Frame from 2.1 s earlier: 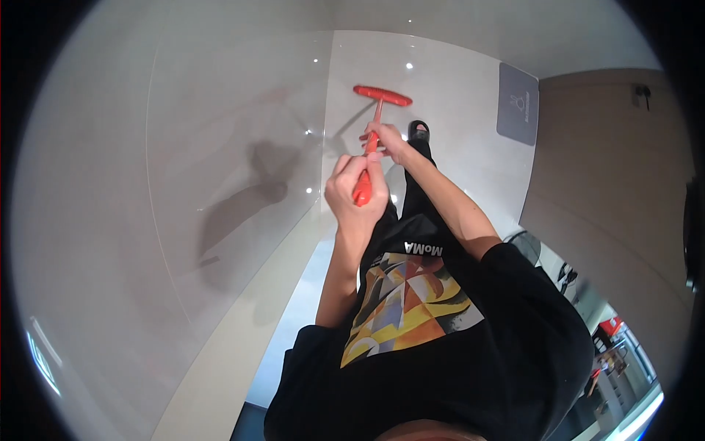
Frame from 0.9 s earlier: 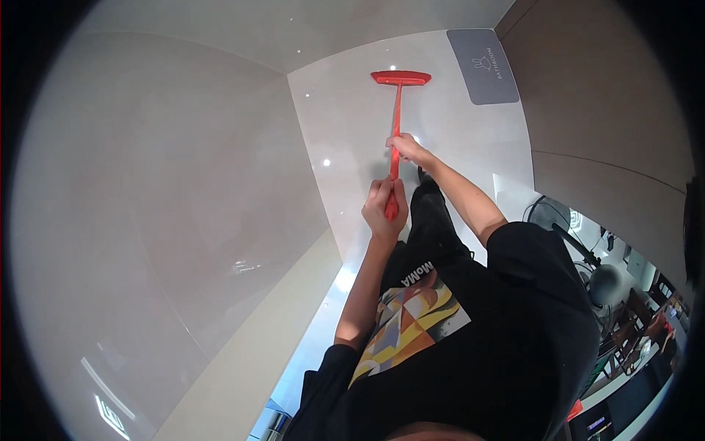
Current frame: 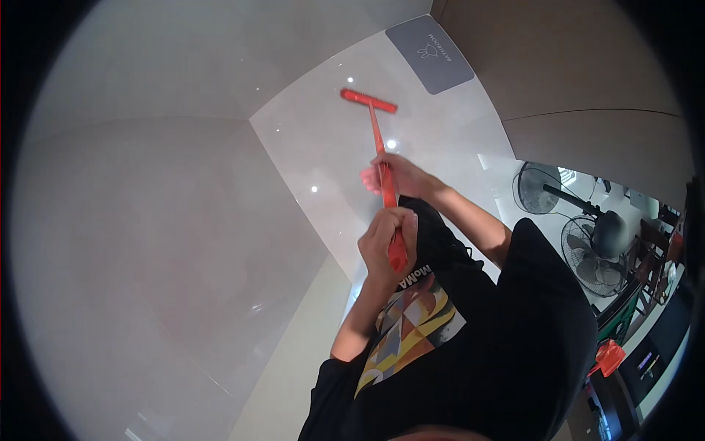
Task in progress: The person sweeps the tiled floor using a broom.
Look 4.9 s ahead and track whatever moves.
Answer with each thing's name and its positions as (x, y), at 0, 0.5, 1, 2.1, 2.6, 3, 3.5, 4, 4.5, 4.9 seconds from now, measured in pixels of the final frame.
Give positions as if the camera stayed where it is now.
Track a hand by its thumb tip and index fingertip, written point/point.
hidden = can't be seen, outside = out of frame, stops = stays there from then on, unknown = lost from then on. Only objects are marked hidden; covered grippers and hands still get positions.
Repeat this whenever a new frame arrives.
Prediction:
red broom: (379, 144) (436, 96) (435, 217) (321, 217) (344, 235) (419, 252) (535, 247) (541, 250) (503, 337) (538, 323)
left hand: (409, 214)/(405, 222) (449, 132)/(447, 140) (441, 241)/(441, 249) (336, 246)/(335, 248) (365, 276)/(362, 278) (434, 291)/(432, 294) (552, 280)/(549, 282) (548, 280)/(545, 282) (507, 360)/(505, 363) (544, 343)/(540, 348)
right hand: (374, 161)/(368, 174) (425, 121)/(422, 121) (426, 226)/(424, 221) (328, 224)/(326, 212) (351, 246)/(351, 235) (410, 273)/(415, 267) (520, 259)/(517, 257) (523, 259)/(524, 258) (487, 343)/(488, 339) (522, 332)/(519, 329)

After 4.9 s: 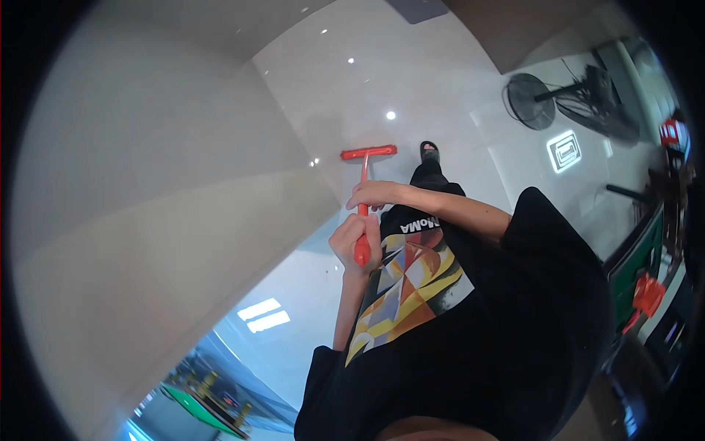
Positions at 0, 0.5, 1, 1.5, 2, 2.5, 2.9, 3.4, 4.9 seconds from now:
red broom: (365, 176) (495, 21) (517, 6) (416, 42) (196, 59) (171, 69) (185, 74) (190, 85) (220, 115)
left hand: (372, 216)/(367, 232) (539, 50)/(530, 51) (533, 29)/(527, 28) (440, 64)/(423, 67) (200, 46)/(192, 54) (166, 60)/(161, 66) (176, 70)/(174, 76) (175, 66)/(171, 76) (84, 111)/(85, 112)
right hand: (348, 208)/(360, 209) (466, 49)/(467, 58) (496, 14)/(496, 21) (400, 63)/(411, 74) (203, 66)/(207, 66) (179, 77)/(188, 76) (195, 85)/(199, 86) (208, 89)/(216, 92) (217, 119)/(221, 123)

